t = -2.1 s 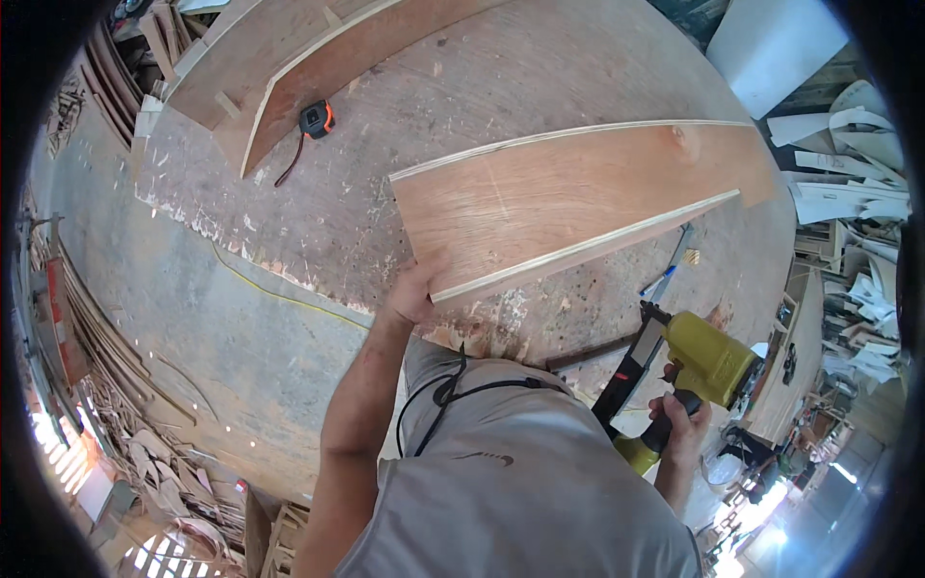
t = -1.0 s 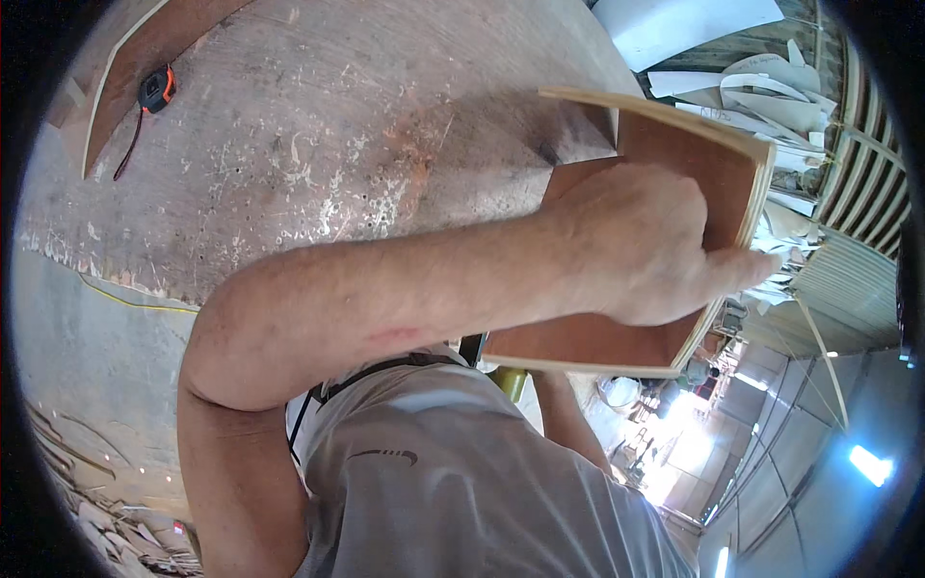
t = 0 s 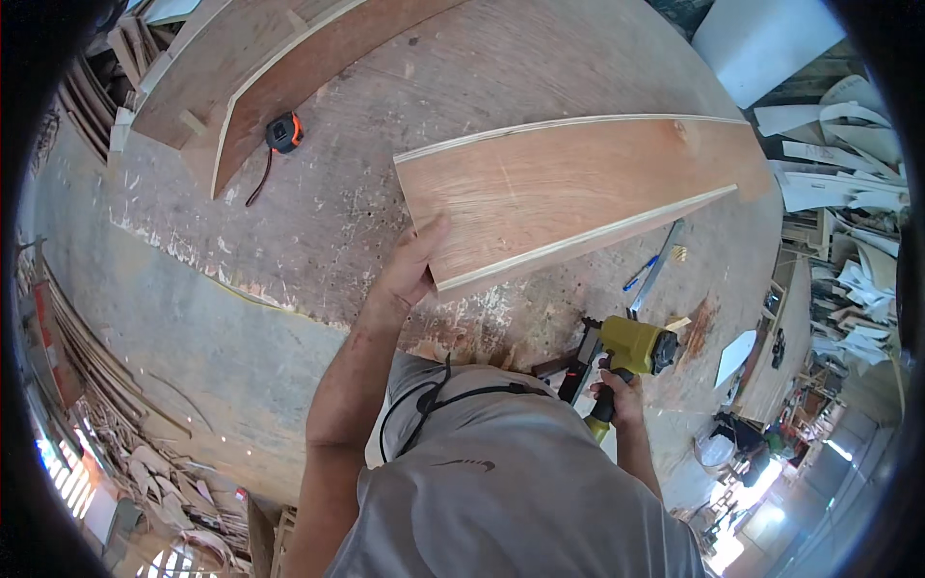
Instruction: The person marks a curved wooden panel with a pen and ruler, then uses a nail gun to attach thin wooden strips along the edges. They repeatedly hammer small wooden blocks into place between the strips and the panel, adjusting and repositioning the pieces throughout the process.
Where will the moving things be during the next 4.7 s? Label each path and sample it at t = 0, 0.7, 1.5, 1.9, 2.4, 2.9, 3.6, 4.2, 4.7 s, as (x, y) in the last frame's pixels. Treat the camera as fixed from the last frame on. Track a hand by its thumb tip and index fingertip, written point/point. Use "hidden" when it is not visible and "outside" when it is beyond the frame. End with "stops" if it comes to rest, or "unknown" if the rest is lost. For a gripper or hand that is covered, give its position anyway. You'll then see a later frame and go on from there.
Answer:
U-shaped plywood panel assembly: (571, 195) (568, 188) (554, 183) (550, 181) (545, 180) (542, 177) (538, 178) (581, 191) (634, 162)
green pneumatic nail gun: (614, 364) (654, 351) (627, 302) (629, 300) (637, 308) (622, 306) (636, 311) (651, 390) (645, 398)
left hand: (441, 211)/(457, 211) (427, 285)/(423, 264) (539, 308)/(528, 260) (541, 308)/(530, 254) (543, 317)/(534, 270) (534, 320)/(525, 266) (487, 325)/(482, 281) (438, 246)/(443, 233) (511, 175)/(499, 143)
right hand: (604, 374)/(608, 361) (633, 388)/(642, 361) (611, 370)/(620, 356) (615, 374)/(620, 340) (617, 377)/(621, 351) (607, 379)/(612, 360) (628, 374)/(632, 348) (646, 395)/(649, 385) (652, 401)/(650, 394)

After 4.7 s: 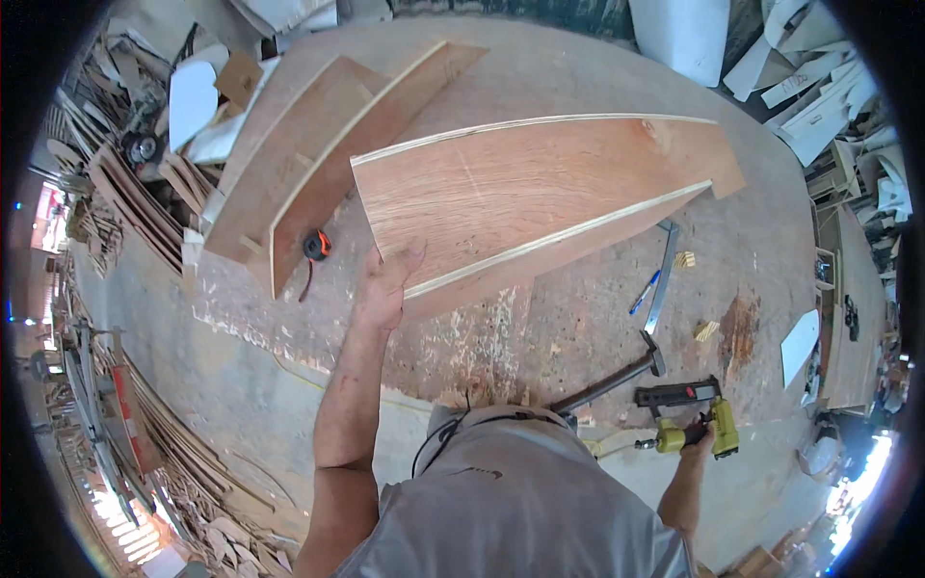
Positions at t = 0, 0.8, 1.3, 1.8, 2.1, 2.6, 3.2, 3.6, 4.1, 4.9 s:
U-shaped plywood panel assembly: (542, 195) (563, 289) (495, 237) (533, 232) (518, 240) (562, 264) (558, 284) (556, 287) stops
green pneumatic nail gun: (694, 419) (681, 403) stops
dark claw hammer: (614, 380) (614, 380) (614, 380) (614, 380) (612, 378) (573, 411) (522, 391) stops
left hand: (418, 243)/(419, 224) (443, 378)/(467, 361) (409, 361)/(424, 340) (478, 390)/(489, 371) (433, 298)/(427, 279) (504, 321)/(502, 320) (505, 318)/(504, 318) (506, 318)/(504, 315) (502, 319)/(501, 306) (500, 320)/(500, 307)
right hand: (708, 422)/(705, 414) (720, 254)/(691, 240) (616, 203)/(592, 202) (592, 290)/(592, 283) (613, 365)/(626, 369) (566, 421)/(553, 426) (518, 391)/(510, 395) (516, 392)/(529, 385) (511, 393)/(525, 385) (518, 383)/(515, 380)

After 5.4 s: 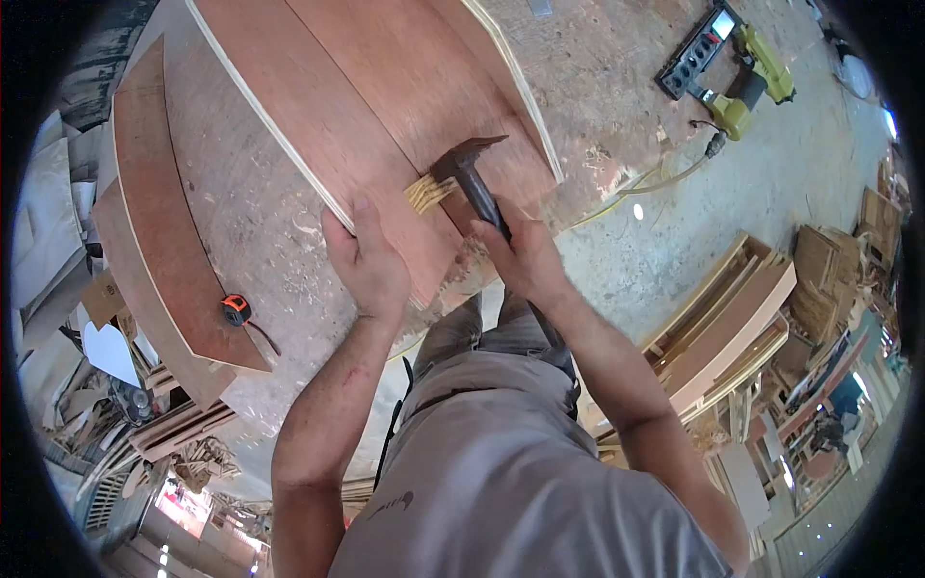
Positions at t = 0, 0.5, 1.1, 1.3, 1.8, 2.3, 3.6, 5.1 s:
dark claw hammer: (491, 210) (492, 207) (534, 201) (501, 217) (483, 219) (483, 207) (473, 210) (610, 113)
left hand: (360, 196)/(359, 179) (357, 192)/(356, 176) (359, 192)/(357, 176) (359, 198)/(357, 184) (359, 195)/(356, 181) (354, 192)/(349, 175) (350, 197)/(347, 181) (299, 189)/(313, 169)
right hand: (480, 231)/(489, 198) (482, 232)/(492, 207) (506, 242)/(516, 202) (491, 233)/(496, 211) (480, 237)/(483, 209) (481, 230)/(489, 196) (468, 236)/(481, 210) (456, 202)/(455, 189)

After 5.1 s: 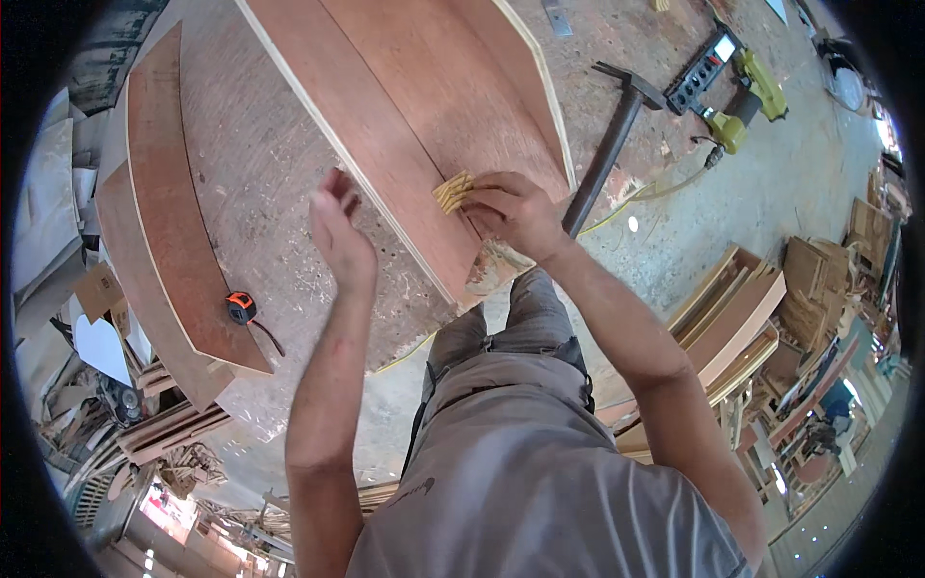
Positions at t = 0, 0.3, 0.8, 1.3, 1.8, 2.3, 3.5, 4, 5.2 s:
U-shaped plywood panel assembly: (426, 94) (425, 110) (428, 113) (430, 111) (431, 118) (454, 121) (463, 58) (443, 52) (442, 42)
left hand: (327, 190)/(339, 173) (368, 184)/(337, 168) stops
right hand: (478, 212)/(477, 199) (484, 211)/(474, 201) (494, 212)/(476, 201) (488, 210)/(478, 196) (496, 215)/(482, 202) (499, 201)/(488, 190) (525, 148)/(520, 155) (518, 170)/(519, 167) (525, 163)/(527, 170)

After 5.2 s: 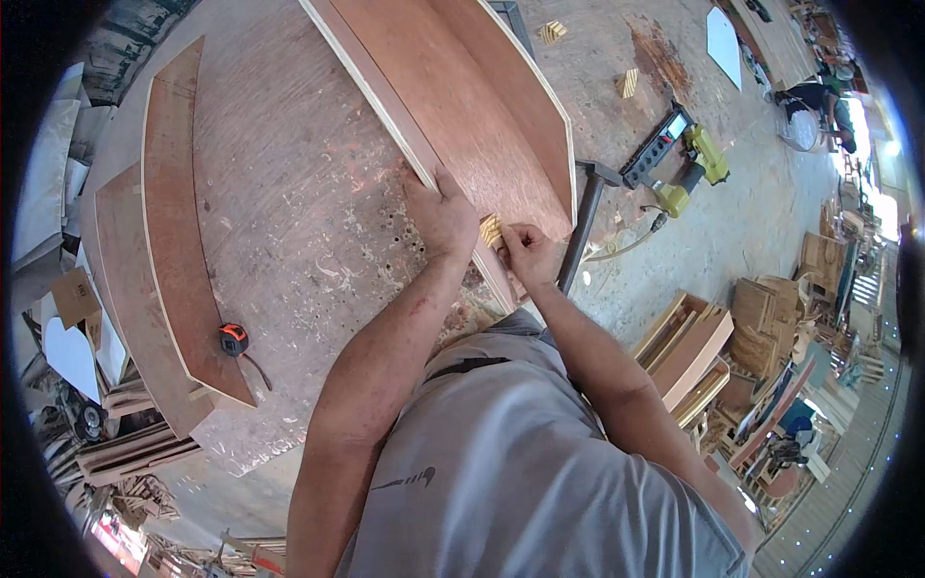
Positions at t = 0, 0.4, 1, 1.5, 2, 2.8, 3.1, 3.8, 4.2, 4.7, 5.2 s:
U-shaped plywood panel assembly: (455, 123) (454, 119) (453, 115) (450, 113) (429, 119) (438, 90) (436, 83) (432, 80) (433, 85) (450, 95) (443, 99)
right hand: (504, 229)/(504, 234) (505, 216)/(510, 228) (503, 222)/(503, 230) (500, 225)/(501, 233) (507, 220)/(509, 229) (491, 227)/(493, 235) (493, 220)/(497, 230) (486, 214)/(490, 226) (483, 222)/(487, 227) (517, 213)/(513, 223) (500, 242)/(495, 223)

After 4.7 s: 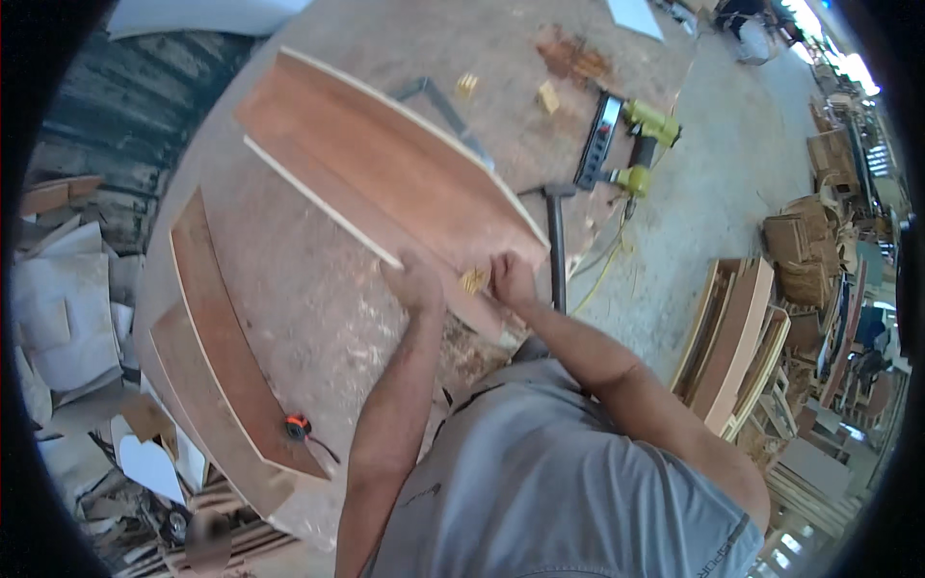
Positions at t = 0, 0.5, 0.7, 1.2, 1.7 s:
U-shaped plywood panel assembly: (390, 188) (386, 194) (383, 195) (379, 193) (343, 277)
left hand: (402, 250)/(392, 250) (394, 254)/(386, 255) (392, 256)/(384, 257) (400, 250)/(387, 249) (344, 358)/(338, 349)
right hand: (494, 257)/(495, 267) (486, 288)/(475, 274) (486, 298)/(470, 276) (500, 293)/(503, 263) (571, 265)/(571, 262)

